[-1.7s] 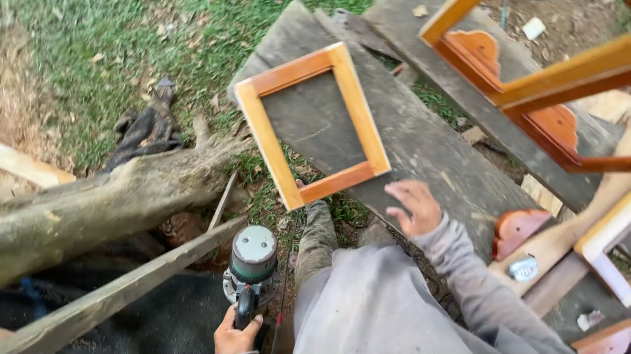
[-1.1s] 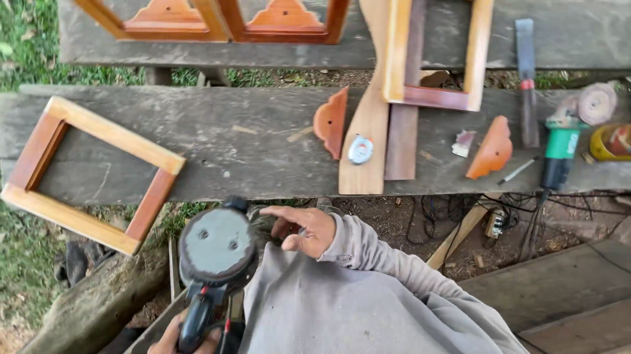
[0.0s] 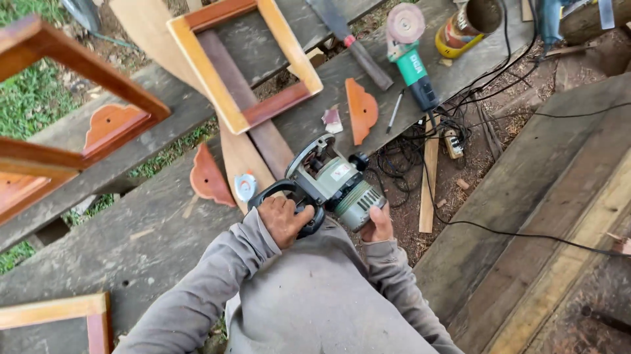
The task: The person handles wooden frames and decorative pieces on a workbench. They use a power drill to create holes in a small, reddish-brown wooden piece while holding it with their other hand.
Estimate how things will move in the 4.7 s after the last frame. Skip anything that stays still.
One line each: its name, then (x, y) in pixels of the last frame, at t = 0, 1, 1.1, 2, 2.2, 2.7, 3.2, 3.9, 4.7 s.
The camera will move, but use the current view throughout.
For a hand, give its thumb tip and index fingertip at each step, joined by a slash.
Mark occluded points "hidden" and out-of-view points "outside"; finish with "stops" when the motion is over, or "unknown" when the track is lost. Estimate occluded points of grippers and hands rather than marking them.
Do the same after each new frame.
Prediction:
green and grey wood router: (330, 185) (337, 161) (337, 158) (180, 241) (152, 294) outside (187, 345) (288, 287) (399, 307)
reddish-brown scalloped wooden piece: (361, 110) (383, 75) (407, 82) (308, 147) (256, 175) (169, 210) (189, 219) stops
left hand: (296, 222)/(310, 207) (310, 194)/(317, 184) (312, 194)/(318, 183) (185, 310)/(167, 289) outside/(149, 344) outside outside outside/(263, 344) (361, 314)/(390, 316)
right hand: (374, 209)/(365, 186) (378, 100)/(406, 69) (399, 94)/(421, 66) (304, 152)/(301, 146) (249, 179)/(243, 169) (164, 244)/(162, 196) (204, 270)/(196, 243) (341, 242)/(317, 271) (416, 330)/(396, 314)

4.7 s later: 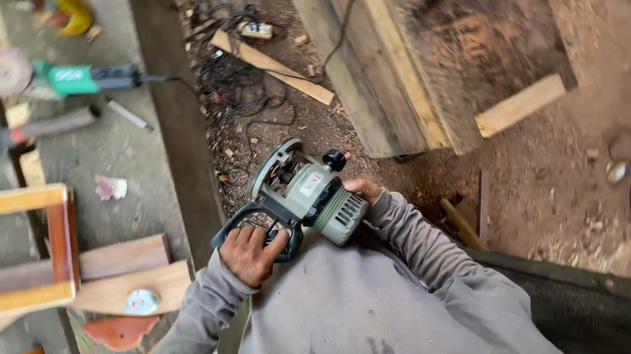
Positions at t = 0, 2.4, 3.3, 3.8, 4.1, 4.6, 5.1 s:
reddish-brown scalloped wooden piece: (151, 325) (151, 325) (159, 311) outside outside (159, 324) (149, 299)
left hand: (271, 253)/(285, 228) (259, 297)/(242, 308) (148, 311)/(135, 343) outside outside outside outside
right hand: (350, 183)/(331, 190) (394, 78)/(398, 58) (149, 230)/(133, 227) outside/(159, 346) outside (159, 334)/(138, 325) (144, 302)/(144, 296)

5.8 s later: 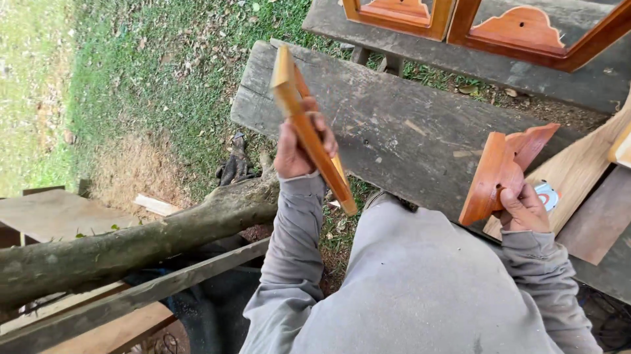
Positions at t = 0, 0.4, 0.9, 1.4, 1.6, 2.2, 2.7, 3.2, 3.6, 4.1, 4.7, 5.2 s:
yellow and red wooden frame: (311, 128) (276, 158) (281, 171) (282, 161) (260, 132) (300, 96) (372, 122) (372, 124) (323, 106) (324, 98) (326, 103) (338, 73)
reddish-brown scalloped wooden piece: (491, 179) (477, 179) (455, 185) (462, 177) (470, 169) (468, 167) (462, 154) (451, 159) (425, 143) (424, 143) (429, 143) (428, 148)
left hand: (280, 126)/(310, 100) (206, 195)/(245, 150) (213, 228)/(249, 181) (213, 195)/(250, 166) (212, 232)/(276, 204) (327, 187)/(317, 163) (362, 197)/(369, 181) (353, 175)/(362, 167) (308, 146)/(315, 139) (303, 151)/(309, 128) (288, 109)/(256, 106) (280, 72)/(259, 50)
right hand: (509, 191)/(506, 177) (494, 191)/(491, 182) (476, 194)/(473, 170) (478, 187)/(475, 166) (490, 180)/(485, 159) (489, 175)/(482, 153) (476, 166)/(468, 145) (470, 148)/(450, 137) (437, 150)/(442, 138) (443, 159)/(452, 135) (415, 164)/(455, 135) (445, 160)/(469, 134)

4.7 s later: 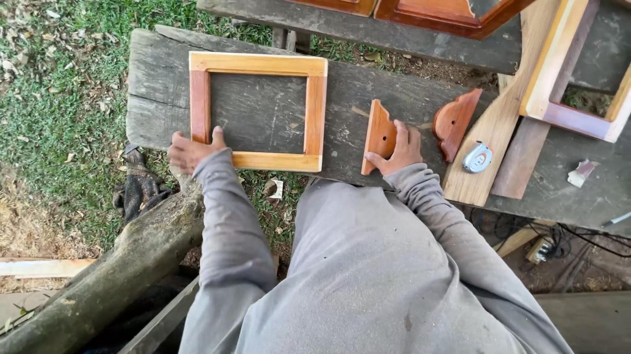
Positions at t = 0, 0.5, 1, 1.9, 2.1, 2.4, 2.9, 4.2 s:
yellow and red wooden frame: (258, 112) (274, 89) (427, 135) (252, 114) (250, 112) (271, 115) stops
reddish-brown scalloped wooden piece: (379, 136) (380, 142) (380, 142) (382, 157) (394, 165) (453, 190) (610, 286) (585, 240)
reddish-brown scalloped wooden piece: (455, 122) (455, 122) (455, 122) (455, 122) (455, 122) (455, 122) (455, 122) (516, 144)
left hand: (218, 131)/(178, 137) (206, 104)/(174, 88) (400, 130)/(427, 109) (213, 130)/(191, 118) (212, 129)/(188, 116) (271, 140)/(258, 126) (613, 290)/(622, 273) (516, 156)/(540, 137)
right hand: (369, 156)/(398, 121) (396, 147)/(411, 118) (400, 184)/(426, 144) (400, 164)/(395, 151) (411, 174)/(408, 160) (451, 210)/(462, 188) (597, 299)/(612, 290) (589, 255)/(598, 245)

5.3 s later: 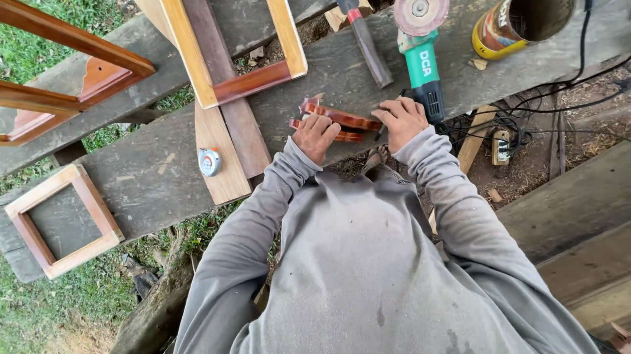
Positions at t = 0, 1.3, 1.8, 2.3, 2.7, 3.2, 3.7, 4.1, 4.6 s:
reddish-brown scalloped wooden piece: (343, 117) (349, 119) (352, 131) (352, 131) (352, 131) (352, 131) (331, 142) (334, 140) (337, 140)
reddish-brown scalloped wooden piece: (333, 133) (350, 130) (350, 142) (350, 142) (350, 142) (350, 142) (333, 150) (337, 148) (339, 148)
blue power drill: hidden outside outside outside (619, 214) (272, 184) (262, 237) (303, 224) (296, 219)
left hand: (327, 138)/(337, 126) (329, 135)/(334, 109) (298, 138)/(290, 105) (309, 136)/(295, 130) (576, 347)/(621, 225) (298, 268)/(291, 250) (298, 283)/(291, 275) (319, 272)/(313, 262) (314, 265)/(310, 262)
right hand: (390, 127)/(373, 111) (627, 77)/outside unknown

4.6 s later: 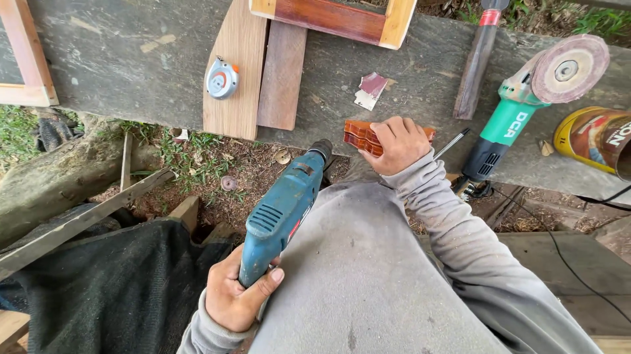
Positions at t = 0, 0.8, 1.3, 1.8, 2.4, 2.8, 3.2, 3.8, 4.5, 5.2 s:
blue power drill: (284, 206) (297, 198) (292, 194) (293, 193) (291, 192) (291, 192) (288, 189) (314, 201) (334, 209) (336, 209)
left hand: (280, 274)/(275, 264) (292, 264)/(290, 256) (284, 253)/(286, 247) (285, 253)/(288, 246) (283, 251)/(286, 243) (284, 252)/(287, 243) (280, 249)/(285, 233) (301, 268)/(305, 249) (320, 277)/(320, 254) (324, 277)/(323, 252)
right hand: (365, 151)/(374, 128) (373, 150)/(378, 125) (373, 152)/(377, 126) (374, 150)/(379, 125) (376, 151)/(380, 125) (376, 150)/(380, 123) (375, 150)/(380, 125) (379, 148)/(381, 123) (382, 146)/(384, 119) (380, 147)/(384, 118)

